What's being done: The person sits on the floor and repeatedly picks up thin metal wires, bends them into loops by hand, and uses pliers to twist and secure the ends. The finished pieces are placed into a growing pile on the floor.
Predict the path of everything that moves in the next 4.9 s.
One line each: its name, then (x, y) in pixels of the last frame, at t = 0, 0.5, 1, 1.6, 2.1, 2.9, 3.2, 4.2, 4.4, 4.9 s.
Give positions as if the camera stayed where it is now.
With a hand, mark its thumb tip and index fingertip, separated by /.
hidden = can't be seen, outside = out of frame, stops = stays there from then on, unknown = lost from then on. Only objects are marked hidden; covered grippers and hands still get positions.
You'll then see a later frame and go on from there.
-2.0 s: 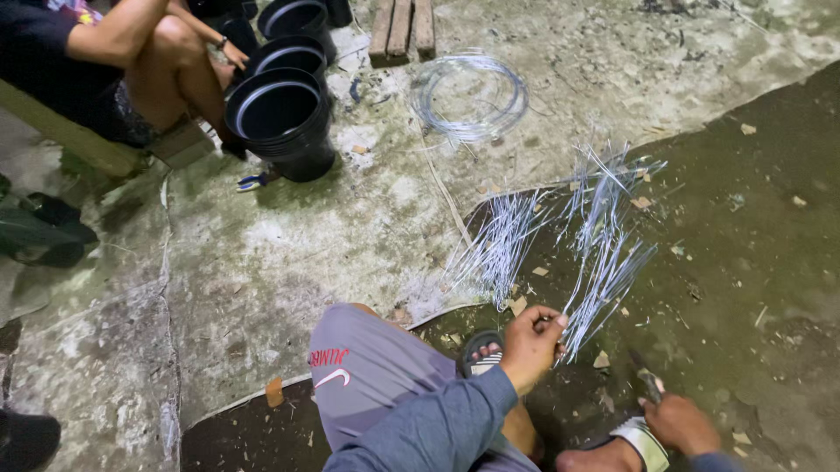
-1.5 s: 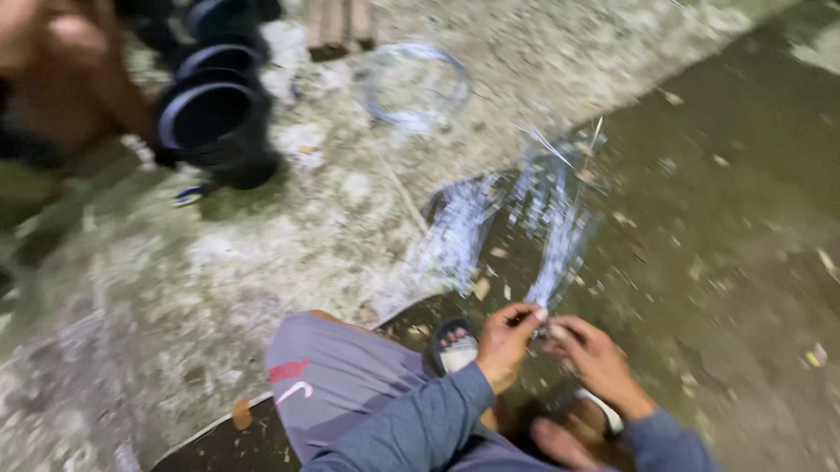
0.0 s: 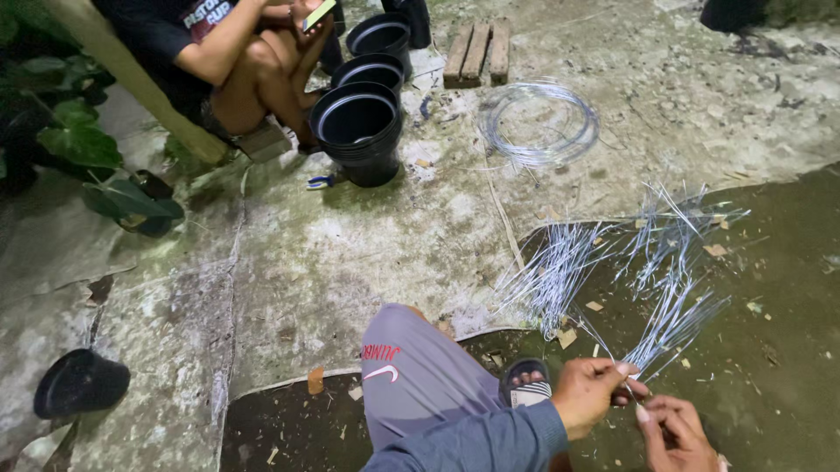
thin looped metal wire piece: (617, 368) (609, 374) (604, 373) (597, 361) (592, 374) (678, 368) (667, 396) (646, 310) (715, 216) hidden
left hand: (625, 367)/(637, 374) (608, 354)/(616, 364) (601, 358)/(613, 365) (602, 357)/(608, 365) (579, 345)/(585, 351) (500, 276)/(507, 286) (653, 418)/(647, 422) (639, 337)/(631, 340) (688, 270)/(670, 265) (576, 300)/(547, 279)
right hand: (645, 414)/(646, 417) (638, 422)/(635, 428) (642, 433)/(637, 438) (637, 415)/(636, 429) (639, 448)/(637, 449) (718, 453)/(704, 470) (671, 454)/(658, 462) outside outside unknown

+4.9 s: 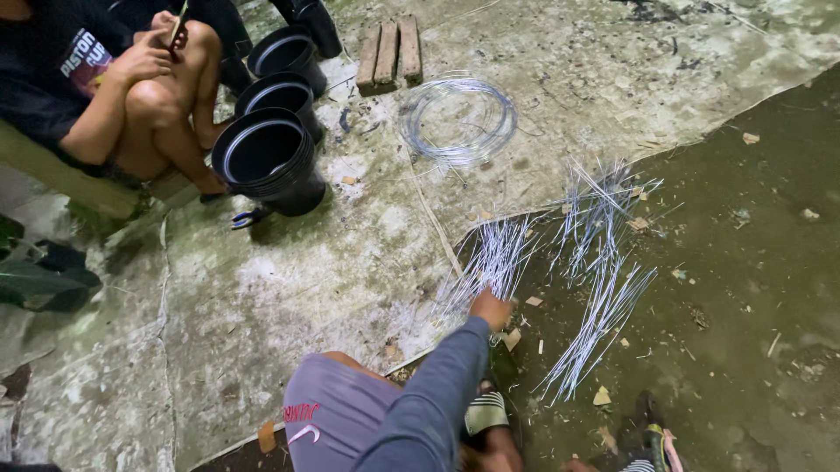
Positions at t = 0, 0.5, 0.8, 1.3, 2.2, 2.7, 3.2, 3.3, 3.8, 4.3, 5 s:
small white cigarette: hidden hidden hidden hidden hidden (692, 449) (640, 408) (629, 399) (571, 352) (479, 343) hidden
left hand: (516, 301)/(488, 283) (351, 113)/(318, 96) (458, 178)/(459, 176) (554, 410)/(546, 402) (535, 438)/(521, 406) (685, 452)/(671, 456) outside outside (558, 357)/(547, 337) (477, 353)/(472, 342) (436, 331)/(432, 323)

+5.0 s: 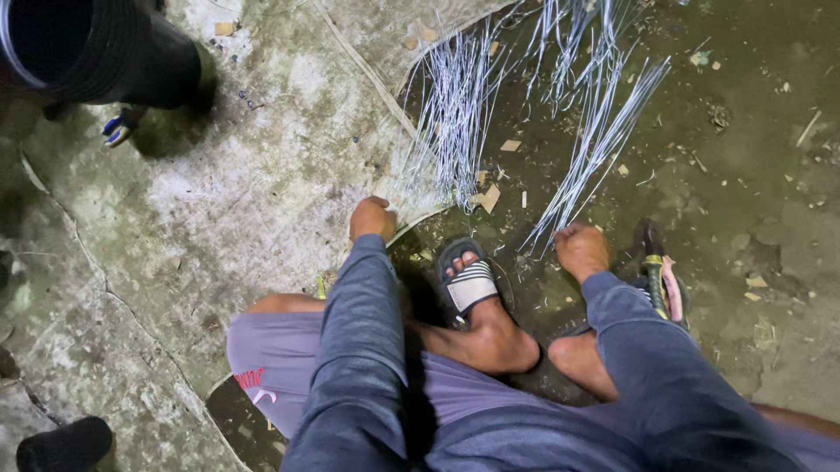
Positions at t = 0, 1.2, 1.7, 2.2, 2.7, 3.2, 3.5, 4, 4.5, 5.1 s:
thin looped metal wire strands: hidden hidden (611, 256) (697, 350) (738, 338) (694, 310) (713, 299) (700, 299) (696, 302) (692, 286)
left hand: (388, 211)/(382, 203) (375, 190)/(379, 193) (385, 208)/(383, 195) (712, 374)/(740, 358) (744, 358)/(754, 354) (682, 332)/(699, 344) (643, 339)/(658, 354) (634, 335)/(652, 354) (618, 333)/(623, 353) (686, 329)/(685, 293)
right hand: (554, 233)/(563, 235) (560, 254)/(558, 252) (620, 275)/(608, 261) (699, 336)/(681, 316) (810, 316)/(785, 297) outside outside outside outside (759, 268)/(742, 254)

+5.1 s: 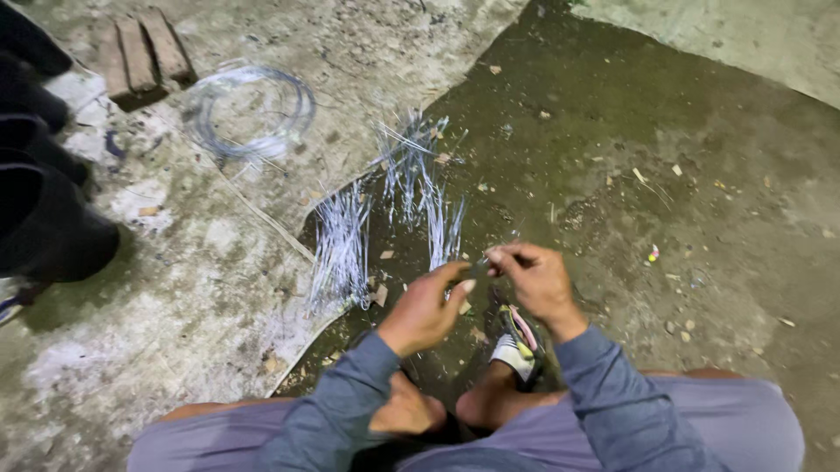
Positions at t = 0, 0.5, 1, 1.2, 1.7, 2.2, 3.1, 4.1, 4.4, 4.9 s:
thin looped metal wire strands: (470, 270) (407, 292) (402, 293) (408, 294) (418, 292) (421, 289) (426, 317) (440, 312) (447, 316) (439, 311)
left hand: (465, 287)/(463, 271) (461, 278)/(463, 261) (446, 283)/(450, 267) (446, 284)/(448, 272) (442, 286)/(443, 276) (443, 289)/(444, 280) (451, 320)/(450, 313) (444, 311)/(445, 300) (450, 328)/(454, 316) (447, 316)/(448, 307)
right hand: (501, 254)/(494, 252) (481, 262)/(476, 264) (465, 266)/(462, 270) (463, 269)/(463, 274) (489, 259)/(486, 248) (475, 286)/(465, 272) (467, 320)/(455, 320) (469, 329)/(458, 332) (479, 324)/(478, 312) (471, 327)/(461, 327)

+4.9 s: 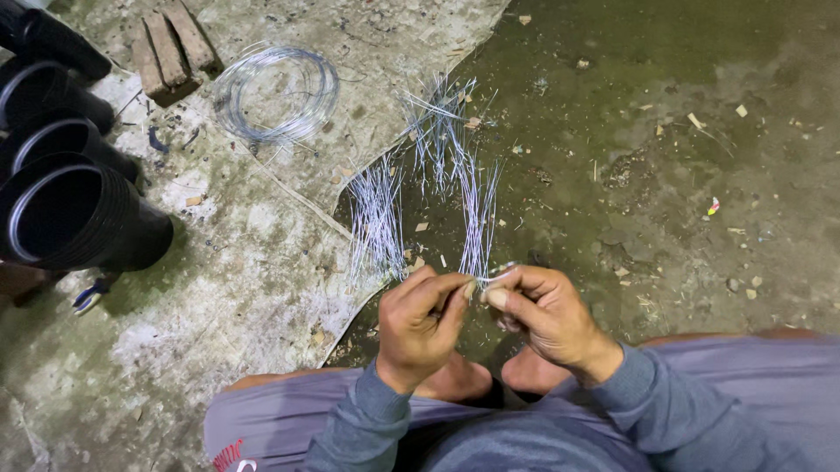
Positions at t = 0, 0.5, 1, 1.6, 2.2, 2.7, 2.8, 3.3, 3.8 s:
thin looped metal wire strands: (462, 282) (472, 297) (465, 285) (477, 313) (465, 293) (461, 313) (458, 317) (404, 312) (420, 289)
left hand: (469, 287)/(469, 277) (476, 307)/(480, 295) (462, 288)/(468, 273) (477, 320)/(483, 309) (466, 303)/(465, 295) (477, 318)/(468, 315) (474, 338)/(466, 328) (480, 367)/(482, 364) (482, 343)/(480, 331)
right hand: (498, 296)/(488, 297) (501, 287)/(500, 286) (492, 289)/(485, 296) (500, 303)/(498, 306) (489, 302)/(487, 286) (503, 313)/(498, 301) (511, 321)/(509, 315) (544, 343)/(543, 343) (536, 318)/(533, 306)

